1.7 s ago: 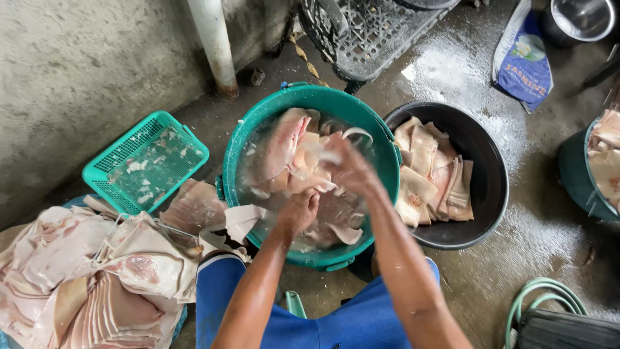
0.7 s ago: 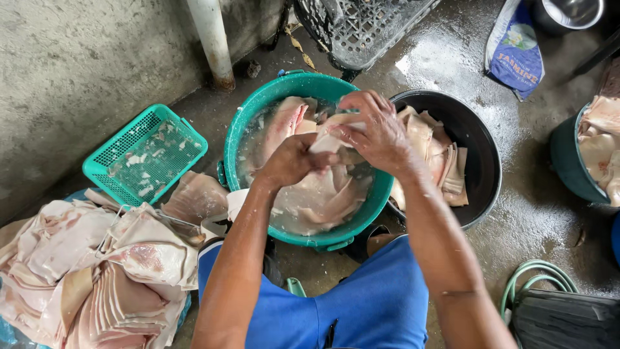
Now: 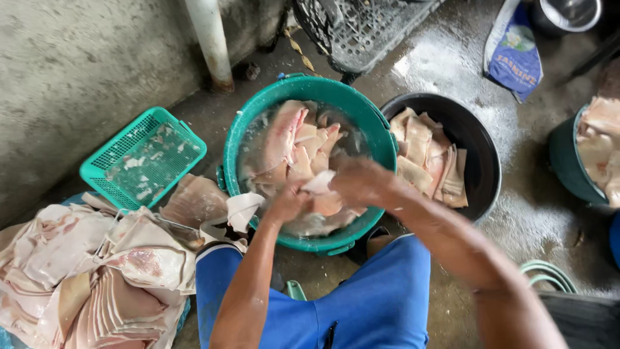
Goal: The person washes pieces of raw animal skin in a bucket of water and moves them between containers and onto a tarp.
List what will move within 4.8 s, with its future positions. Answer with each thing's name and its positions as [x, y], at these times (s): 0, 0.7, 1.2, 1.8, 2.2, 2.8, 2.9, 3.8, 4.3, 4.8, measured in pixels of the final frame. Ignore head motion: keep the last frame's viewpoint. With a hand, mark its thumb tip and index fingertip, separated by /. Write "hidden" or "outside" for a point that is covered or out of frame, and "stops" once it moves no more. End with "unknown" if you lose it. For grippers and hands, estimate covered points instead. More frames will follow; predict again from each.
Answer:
bunch of raw skin strips: [320, 194] [318, 196] [315, 179] [284, 159] [286, 180] [297, 212] [301, 221] [313, 225] [310, 91] [294, 184]
long white forked skin strip: [243, 209] [243, 209] [243, 209] [243, 209] [243, 209] [256, 200] [291, 192] hidden hidden hidden
left hand: [309, 193]/[318, 184] [299, 212]/[299, 206] [316, 183]/[320, 180] [305, 174]/[293, 167] [302, 199]/[304, 184] [310, 205]/[312, 197] [304, 205]/[306, 199] [308, 219]/[304, 218] [320, 127]/[316, 124] [305, 199]/[307, 180]
right hand: [347, 203]/[339, 195] [333, 210]/[330, 187] [357, 204]/[351, 200] [305, 170]/[298, 157] [325, 196]/[320, 166] [288, 198]/[282, 182] [328, 185]/[323, 169] [313, 209]/[310, 198] [347, 115]/[352, 90] [300, 206]/[314, 173]

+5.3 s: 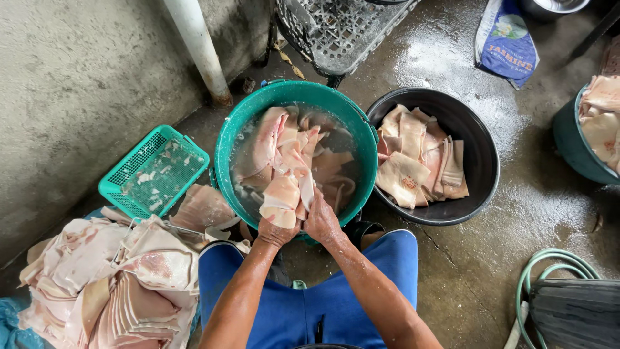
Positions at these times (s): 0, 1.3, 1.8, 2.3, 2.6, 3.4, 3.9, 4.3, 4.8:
bunch of raw skin strips: [286, 197] [283, 193] [274, 172] [278, 180] [278, 147] [289, 173] [282, 144] [280, 150] [286, 151]
left hand: [304, 209]/[304, 186] [301, 209]/[299, 198] [278, 168]/[280, 165] [294, 176]/[292, 170] [298, 155]/[292, 161] [299, 171]/[301, 164] [282, 161]/[284, 115] [292, 163]/[294, 135] [279, 162]/[284, 152]
right hand: [302, 211]/[314, 181] [294, 223]/[303, 182] [310, 162]/[299, 155] [319, 200]/[320, 199] [339, 155]/[315, 150] [280, 151]/[274, 131] [320, 234]/[318, 229] [347, 191]/[331, 183] [280, 137]/[273, 134]

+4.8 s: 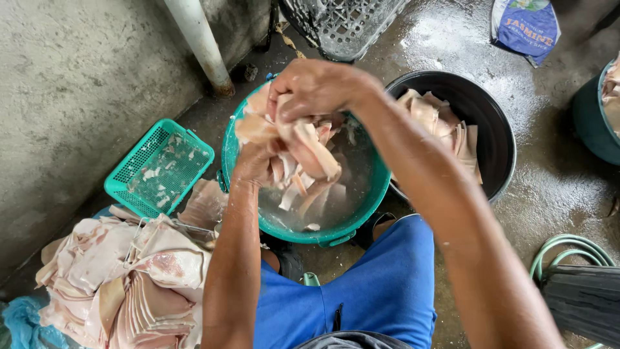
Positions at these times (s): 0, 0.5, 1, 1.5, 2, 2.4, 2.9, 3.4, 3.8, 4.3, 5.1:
bunch of raw skin strips: [289, 136] [281, 168] [276, 181] [279, 141] [278, 162] [280, 128] [298, 123] [380, 84] [460, 94] [433, 186] [379, 160]
left hand: [281, 148]/[287, 138] [269, 164]/[274, 148] [262, 172]/[265, 153] [275, 143]/[282, 138] [288, 171]/[286, 170] [289, 153]/[285, 146] [310, 147]/[307, 142] [406, 110]/[395, 98] [495, 121]/[484, 105] [461, 203]/[456, 190] [391, 175]/[386, 155]
right hand: [282, 121]/[275, 118] [307, 141]/[309, 121] [324, 203]/[321, 185] [286, 169]/[296, 117] [284, 193]/[308, 137] [290, 179]/[320, 113] [307, 172]/[340, 106] [384, 136]/[426, 69] [463, 141]/[529, 81] [456, 203]/[475, 167] [387, 178]/[395, 164]

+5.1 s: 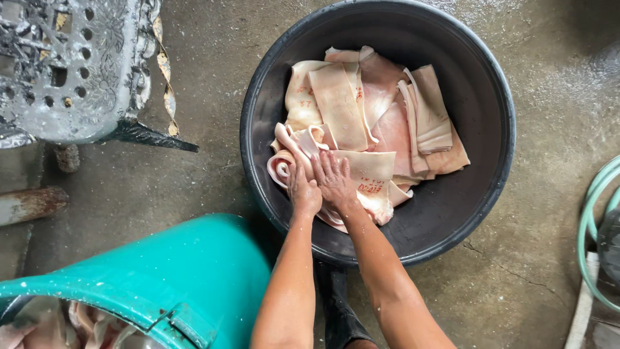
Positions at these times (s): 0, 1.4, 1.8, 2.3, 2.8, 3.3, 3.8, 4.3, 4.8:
bunch of raw skin strips: [295, 155] outside stops
pink and white skin sheet: hidden outside outside [214, 285] outside outside [174, 330] [166, 332] [193, 320]
left hand: [314, 182]/[296, 156] outside outside outside outside [182, 333]/[182, 321] outside/[141, 341] outside outside
right hand: [315, 181]/[316, 155] [72, 307]/[77, 284] outside [212, 264]/[217, 247] outside [151, 347]/[117, 318] [148, 300]/[167, 270] [150, 303]/[158, 269] [207, 276]/[212, 246]

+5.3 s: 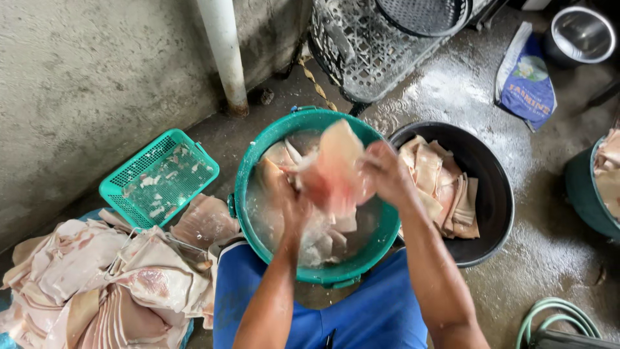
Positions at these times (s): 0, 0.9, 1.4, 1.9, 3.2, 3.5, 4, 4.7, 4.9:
pink and white skin sheet: [336, 173] [329, 145] stops
orange-tan square skin sheet: hidden [300, 199] [301, 196] [312, 190] [326, 191] [361, 144] [310, 197] [322, 185] [327, 159]
left hand: [306, 184]/[294, 177] [272, 202]/[278, 198] [267, 184]/[276, 185] [297, 207]/[300, 217] [313, 196]/[302, 181] [323, 153]/[322, 141] [286, 206]/[295, 203] [310, 184]/[313, 182] [310, 149]/[317, 142]
right hand: [362, 166]/[367, 156] [277, 197]/[278, 179] [317, 198]/[312, 192] [309, 203]/[309, 180] [341, 197]/[341, 184] [361, 178]/[364, 168] [307, 197]/[313, 178] [312, 216]/[317, 180] [339, 163]/[338, 139]

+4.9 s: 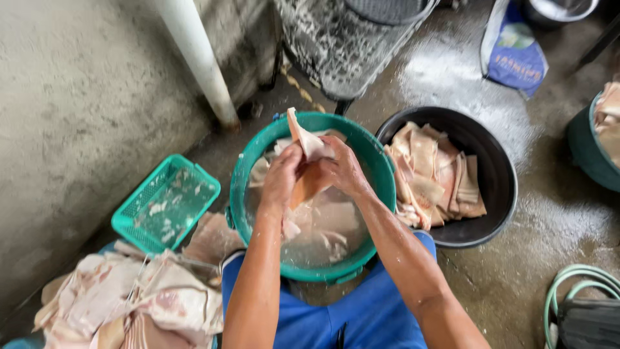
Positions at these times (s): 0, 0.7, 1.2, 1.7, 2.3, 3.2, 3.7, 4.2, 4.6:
orange-tan square skin sheet: [307, 160] [316, 147] stops
reddish-pink skin sheet: hidden [295, 211] [294, 200] [325, 227] [319, 210] [329, 213] [325, 233] [315, 224] [314, 169]
left hand: [293, 154]/[300, 146] [260, 206]/[259, 205] [298, 184]/[295, 176] [297, 214]/[301, 216] [294, 204]/[300, 210] [295, 197]/[305, 204] [300, 209]/[303, 212] [321, 205]/[318, 195] [315, 158]/[312, 146]
right hand: [323, 163]/[317, 140] [324, 201]/[327, 180] [308, 196]/[311, 188] [308, 200]/[321, 183] [300, 213]/[305, 192] [301, 218]/[299, 204] [298, 223]/[298, 206] [320, 237]/[326, 198] [352, 166]/[348, 170]

